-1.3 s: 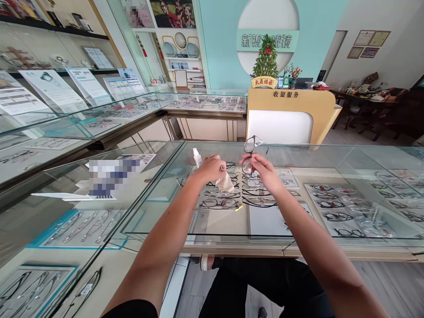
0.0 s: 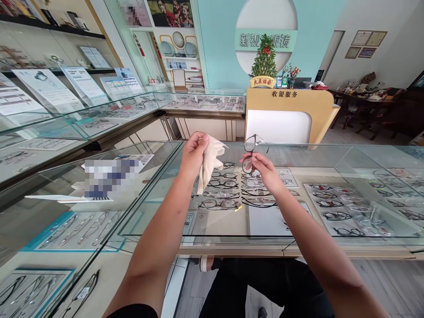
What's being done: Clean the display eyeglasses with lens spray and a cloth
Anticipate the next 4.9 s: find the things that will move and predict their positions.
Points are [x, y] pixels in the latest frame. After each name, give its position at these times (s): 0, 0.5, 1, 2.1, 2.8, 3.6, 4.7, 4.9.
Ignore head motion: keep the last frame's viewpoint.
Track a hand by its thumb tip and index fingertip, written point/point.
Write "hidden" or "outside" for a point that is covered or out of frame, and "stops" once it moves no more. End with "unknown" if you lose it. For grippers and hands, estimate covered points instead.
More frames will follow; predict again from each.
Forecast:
dark-framed eyeglasses: [252, 154] [252, 153] [254, 152] [290, 136] [270, 147] [262, 148] [248, 164] [246, 165]
cream cleaning cloth: [210, 161] [233, 167] [240, 184] [259, 167] [258, 178] [239, 176] [233, 165] [233, 164]
left hand: [210, 136]/[207, 142] [234, 152]/[228, 147] [246, 164]/[243, 157] [238, 174]/[233, 176] [258, 170]/[254, 170] [244, 161]/[244, 162] [238, 154]/[230, 156] [239, 155]/[233, 159]
right hand: [251, 156]/[243, 159] [256, 156]/[245, 157] [259, 156]/[248, 157] [295, 140]/[282, 137] [276, 154]/[261, 153] [269, 149]/[256, 151] [250, 164]/[243, 171] [247, 167]/[242, 176]

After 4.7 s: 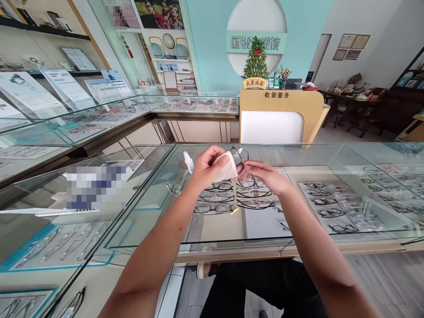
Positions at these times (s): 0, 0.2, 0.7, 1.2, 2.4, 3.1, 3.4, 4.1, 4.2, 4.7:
dark-framed eyeglasses: [241, 167] [239, 168] [237, 166] [237, 165] [236, 166] [236, 164] [237, 168] [243, 158] stops
cream cleaning cloth: [226, 168] [226, 167] [227, 166] [234, 161] [238, 161] [237, 156] [236, 161] [230, 155] [231, 158] [239, 172]
left hand: [230, 157]/[223, 159] [231, 158]/[226, 161] [230, 157]/[212, 171] [232, 153]/[229, 167] [236, 162]/[232, 163] [233, 160]/[231, 154] [237, 161]/[231, 159] [227, 153]/[230, 149] [229, 154]/[232, 151] [240, 163]/[243, 164]
right hand: [243, 167]/[236, 174] [240, 170]/[236, 179] [237, 169]/[230, 178] [236, 169]/[232, 180] [236, 167]/[232, 177] [239, 165]/[233, 175] [237, 168]/[233, 180] [246, 158]/[239, 169] [252, 154]/[243, 164] [247, 156]/[237, 161]

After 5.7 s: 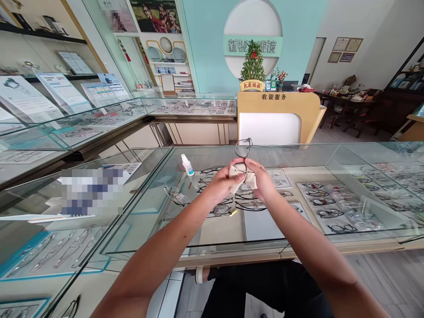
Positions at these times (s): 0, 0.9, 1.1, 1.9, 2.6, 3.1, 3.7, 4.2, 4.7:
dark-framed eyeglasses: [242, 159] [239, 159] [239, 160] [242, 159] [244, 159] [245, 158] [255, 151] [244, 166] [245, 170]
cream cleaning cloth: [242, 177] [239, 179] [238, 180] [240, 177] [241, 175] [242, 174] [218, 171] [220, 169] [223, 173]
left hand: [247, 175]/[245, 172] [246, 170]/[241, 172] [240, 167]/[239, 173] [247, 170]/[243, 169] [244, 169]/[243, 166] [237, 163]/[241, 168] [222, 157]/[217, 162] [238, 170]/[226, 158] [242, 176]/[232, 155]
right hand: [244, 159]/[235, 162] [242, 161]/[230, 165] [240, 163]/[228, 166] [243, 159]/[234, 161] [243, 163]/[233, 158] [247, 158]/[238, 156] [258, 151]/[249, 155] [247, 165]/[245, 177] [247, 168]/[246, 182]

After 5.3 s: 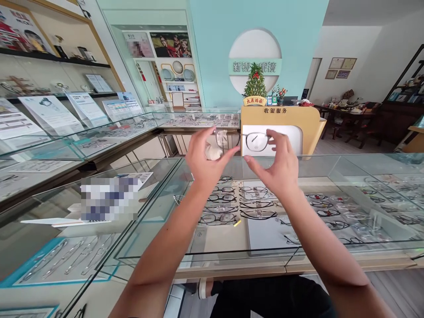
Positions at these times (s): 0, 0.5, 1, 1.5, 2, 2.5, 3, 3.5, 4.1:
dark-framed eyeglasses: [242, 140] [241, 119] [246, 118] [245, 118] [242, 117] [241, 118] [241, 118] [241, 117] [238, 116]
cream cleaning cloth: [213, 151] [202, 141] [212, 140] [212, 141] [210, 142] [210, 143] [210, 143] [209, 140] [205, 136]
left hand: [239, 148]/[217, 129] [233, 133]/[200, 105] [237, 134]/[212, 104] [237, 134]/[212, 104] [236, 133]/[204, 100] [236, 133]/[202, 103] [236, 134]/[202, 104] [235, 131]/[206, 104] [231, 129]/[208, 104]
right hand: [247, 156]/[265, 131] [254, 136]/[276, 97] [263, 133]/[277, 100] [263, 134]/[275, 102] [259, 134]/[274, 102] [257, 134]/[268, 104] [257, 134]/[268, 104] [259, 134]/[270, 102] [262, 133]/[265, 103]

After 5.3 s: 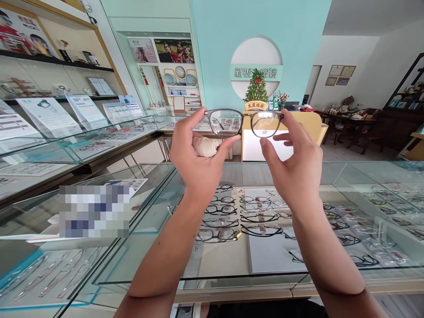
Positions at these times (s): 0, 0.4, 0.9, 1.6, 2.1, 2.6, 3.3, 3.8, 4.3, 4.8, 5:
cream cleaning cloth: [207, 147] [207, 147] [203, 144] [199, 142] [201, 143] [206, 147] [202, 146] [201, 145] [205, 143] [211, 144] [211, 144]
left hand: [236, 139]/[204, 109] [239, 140]/[204, 110] [235, 137]/[201, 107] [232, 138]/[200, 108] [233, 138]/[198, 108] [237, 140]/[203, 113] [231, 140]/[200, 113] [236, 142]/[200, 112] [238, 139]/[209, 110] [241, 142]/[216, 115] [240, 142]/[215, 115]
right hand: [267, 141]/[275, 106] [268, 141]/[276, 105] [268, 141]/[276, 105] [265, 141]/[275, 106] [265, 142]/[274, 105] [269, 139]/[278, 106] [276, 136]/[279, 109] [293, 127]/[281, 118] [288, 126]/[281, 128] [291, 124]/[278, 118] [291, 122]/[282, 119]

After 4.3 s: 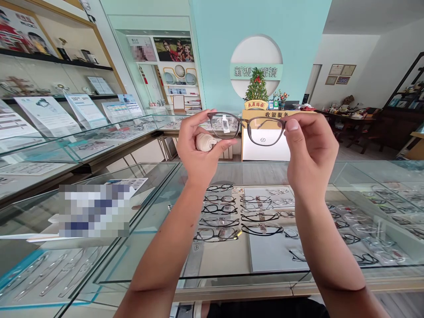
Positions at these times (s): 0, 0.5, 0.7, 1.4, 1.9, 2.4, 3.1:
dark-framed eyeglasses: [245, 127] [252, 127] [251, 127] [260, 142] [254, 140] [248, 141] [246, 136]
cream cleaning cloth: [205, 142] [212, 143] [212, 143] [223, 148] [225, 155] [226, 161] [232, 168]
left hand: [239, 138]/[210, 109] [242, 141]/[217, 114] [241, 141]/[216, 114] [256, 151]/[238, 122] [253, 142]/[238, 118] [244, 137]/[241, 121] [253, 140]/[245, 145]
right hand: [290, 125]/[283, 127] [293, 122]/[280, 117] [293, 121]/[283, 118] [263, 138]/[262, 144] [256, 138]/[256, 143] [251, 141]/[251, 146] [250, 143]/[244, 145]

